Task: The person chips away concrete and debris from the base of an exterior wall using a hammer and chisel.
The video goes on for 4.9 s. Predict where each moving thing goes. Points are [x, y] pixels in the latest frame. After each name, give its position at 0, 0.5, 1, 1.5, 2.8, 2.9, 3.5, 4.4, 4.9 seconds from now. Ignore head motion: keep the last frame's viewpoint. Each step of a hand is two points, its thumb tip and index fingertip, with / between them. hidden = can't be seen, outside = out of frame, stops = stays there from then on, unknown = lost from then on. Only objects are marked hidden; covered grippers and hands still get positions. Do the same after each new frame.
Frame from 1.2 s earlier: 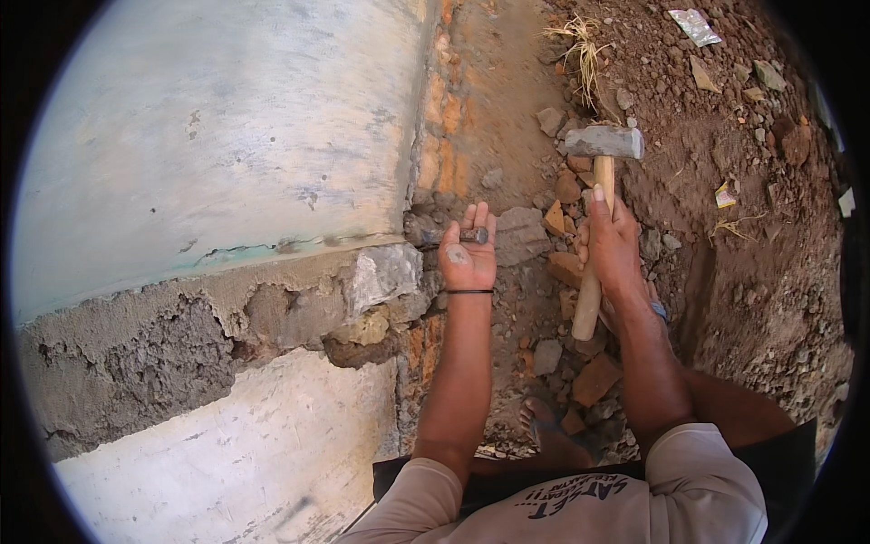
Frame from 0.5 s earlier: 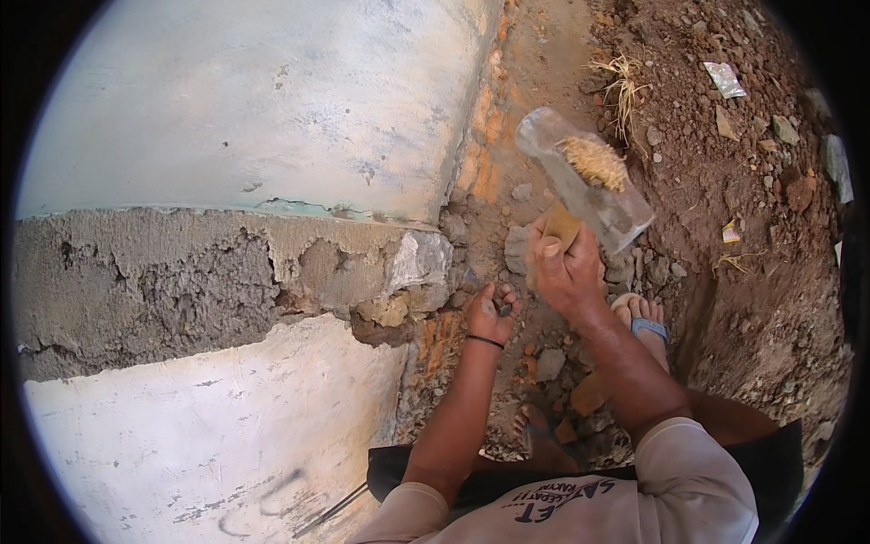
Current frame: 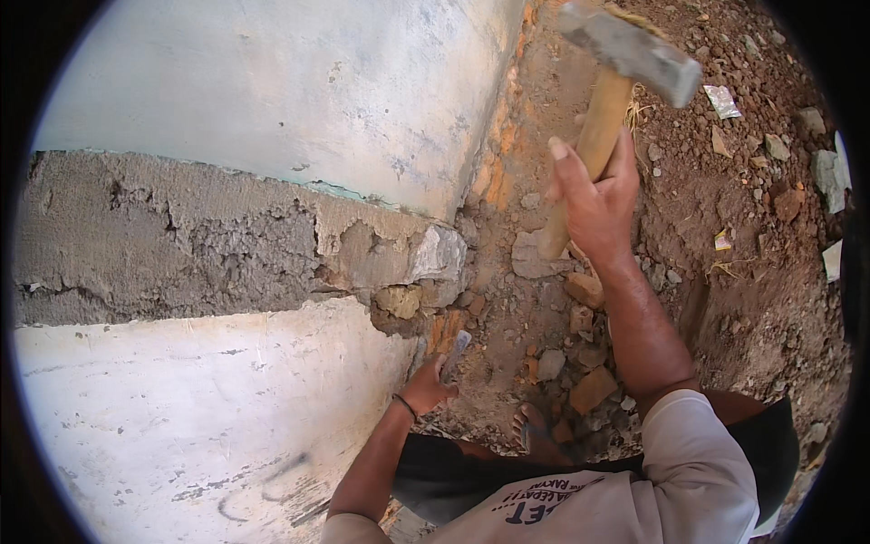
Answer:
wooden-handled hammer: [605, 116] [532, 250] [500, 280] [515, 370] [523, 380] stops
flat steel chisel: [454, 358] [433, 353] [453, 351] [459, 341] [457, 364] [459, 364] [477, 358] [302, 495] [297, 514]
flat grey concrete chunk: [538, 256] [538, 256] [538, 256] [538, 256] [576, 218] [582, 212] [796, 113] stops
left hand: [461, 390]/[452, 366] [436, 379]/[432, 357] [449, 375]/[449, 362] [449, 370]/[451, 350] [452, 388]/[444, 376] [452, 389]/[444, 377] [473, 385]/[471, 380] [315, 513]/[354, 510] [327, 543]/[332, 529]
right hand: [543, 159]/[558, 143] [525, 265]/[532, 252] [494, 290]/[503, 281] [520, 378]/[533, 371] [574, 254]/[556, 235] [587, 243]/[571, 222] [634, 148]/[633, 120] [503, 268]/[506, 247] [475, 304]/[481, 284]

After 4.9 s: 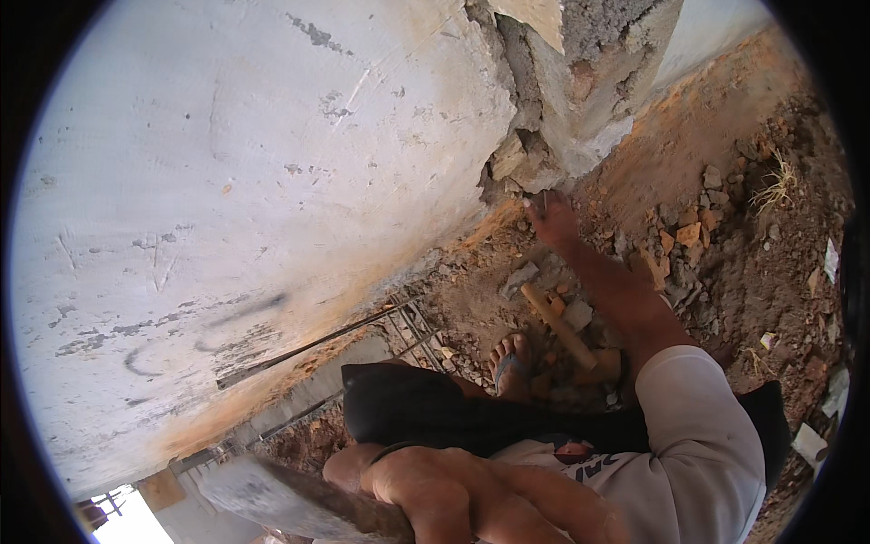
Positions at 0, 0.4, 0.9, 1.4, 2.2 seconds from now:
wooden-handled hammer: [551, 316] [551, 316] [551, 316] [551, 316] [668, 182]
flat steel chisel: [319, 506] [278, 388] [263, 388] [256, 372] [337, 295]
left hand: outside [299, 454]/[369, 472] [279, 431]/[344, 439] [264, 412]/[326, 416] [350, 318]/[394, 337]
right hand: [527, 210]/[541, 194] [530, 255]/[528, 223] [577, 306]/[572, 290] [573, 320]/[565, 299] [655, 191]/[654, 195]

